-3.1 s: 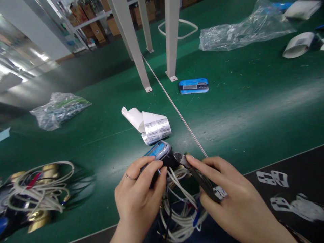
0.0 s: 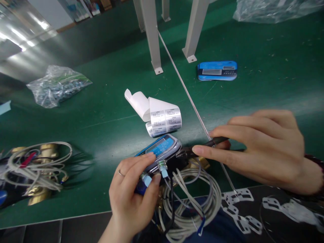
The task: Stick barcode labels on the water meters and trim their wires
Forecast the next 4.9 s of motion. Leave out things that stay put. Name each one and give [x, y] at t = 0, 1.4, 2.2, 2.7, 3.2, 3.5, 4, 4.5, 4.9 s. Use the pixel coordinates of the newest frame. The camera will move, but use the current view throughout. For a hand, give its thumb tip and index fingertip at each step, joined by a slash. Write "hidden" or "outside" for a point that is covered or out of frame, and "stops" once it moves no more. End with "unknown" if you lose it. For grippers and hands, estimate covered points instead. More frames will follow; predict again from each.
black-handled wire cutters: [205, 146] [254, 196] [211, 170] [268, 134] hidden hidden [263, 162] [237, 143] [292, 216]
blue and brass water meter with cables: [161, 163] [159, 172] [159, 160] [162, 162] [160, 152] [161, 147] [163, 148] [165, 148] [163, 159]
left hand: [151, 171]/[155, 160] [90, 191]/[12, 191] [157, 173]/[154, 161] [151, 180]/[137, 159] [148, 179]/[141, 164] [148, 174]/[137, 156] [130, 230]/[142, 207] outside/[38, 242] unknown
right hand: [207, 144]/[191, 152] [243, 186]/[213, 166] [226, 186]/[194, 162] [207, 135]/[202, 123] [174, 149]/[182, 154] [180, 140]/[182, 141] [204, 125]/[205, 109] [237, 143]/[233, 125] [250, 208]/[234, 161]

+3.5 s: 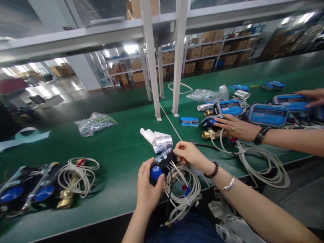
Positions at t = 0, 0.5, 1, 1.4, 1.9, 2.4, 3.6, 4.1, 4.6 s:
black-handled wire cutters: [209, 147] [206, 152] [205, 155] [208, 160] [180, 207] [187, 211] hidden hidden [212, 155]
blue and brass water meter with cables: [164, 166] [164, 168] [166, 168] [166, 169] [167, 168] [169, 169] [162, 158] [162, 160] [161, 161]
left hand: [157, 172]/[152, 158] [146, 210]/[151, 206] [75, 219]/[74, 223] [134, 218]/[138, 224] [158, 198]/[154, 189] [163, 197]/[158, 191] unknown
right hand: [174, 150]/[176, 152] [189, 148]/[188, 140] [208, 159]/[206, 149] [204, 173]/[200, 159] [183, 219]/[169, 196] [187, 228]/[176, 204] unknown

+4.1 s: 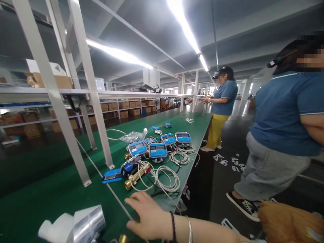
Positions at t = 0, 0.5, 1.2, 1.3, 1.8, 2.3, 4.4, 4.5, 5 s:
blue and brass water meter with cables: [133, 170] [133, 170] [133, 170] [133, 170] [133, 170] hidden [135, 170] [133, 169] outside
right hand: [127, 229]/[124, 201] outside outside unknown

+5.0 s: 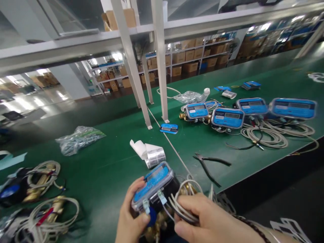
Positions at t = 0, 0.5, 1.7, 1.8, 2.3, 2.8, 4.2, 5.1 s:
blue and brass water meter with cables: [156, 192] [140, 194] [139, 193] [139, 193] [145, 195] [149, 184] [159, 180] hidden
roll of barcode labels: [151, 154] [151, 154] [152, 156] [152, 156] [124, 149] stops
small barcode label: hidden hidden hidden hidden [165, 146] [156, 174] hidden hidden
left hand: [147, 210]/[144, 182] [126, 182]/[127, 175] [151, 155]/[153, 150] [151, 155]/[152, 150] [150, 181]/[150, 160] [145, 188]/[142, 159] [161, 177]/[163, 159] unknown
right hand: [176, 228]/[186, 228] [178, 160]/[173, 158] [160, 151]/[160, 150] [161, 151]/[160, 150] [168, 146]/[166, 146] [157, 167]/[154, 158] [173, 148]/[170, 138] [206, 160]/[206, 153]

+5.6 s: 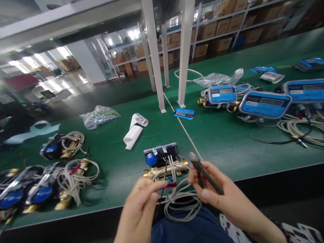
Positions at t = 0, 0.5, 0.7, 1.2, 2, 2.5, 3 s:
black-handled wire cutters: [202, 173] [185, 187] [190, 182] [182, 201] [237, 163] [223, 152] hidden
blue and brass water meter with cables: hidden [163, 160] [162, 160] [164, 160] [164, 159] [157, 158] [130, 171]
right hand: [199, 189]/[190, 170] [174, 194]/[175, 186] [180, 191]/[176, 177] [178, 213]/[168, 189] [226, 169]/[226, 159] [163, 155]/[160, 145] [127, 163]/[117, 158]

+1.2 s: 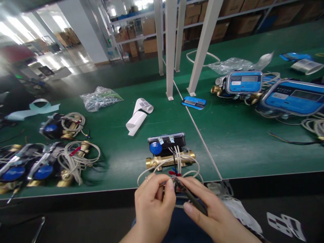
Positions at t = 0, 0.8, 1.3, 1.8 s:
black-handled wire cutters: [190, 195] [251, 159] [238, 147] hidden
blue and brass water meter with cables: [168, 149] [168, 149] [161, 146] [132, 158]
left hand: [167, 179]/[172, 186] [151, 199]/[153, 203] [191, 220]/[187, 211] [104, 149]/[105, 146]
right hand: [182, 205]/[171, 179] [234, 165]/[234, 154] [168, 144]/[165, 134] [130, 151]/[118, 144]

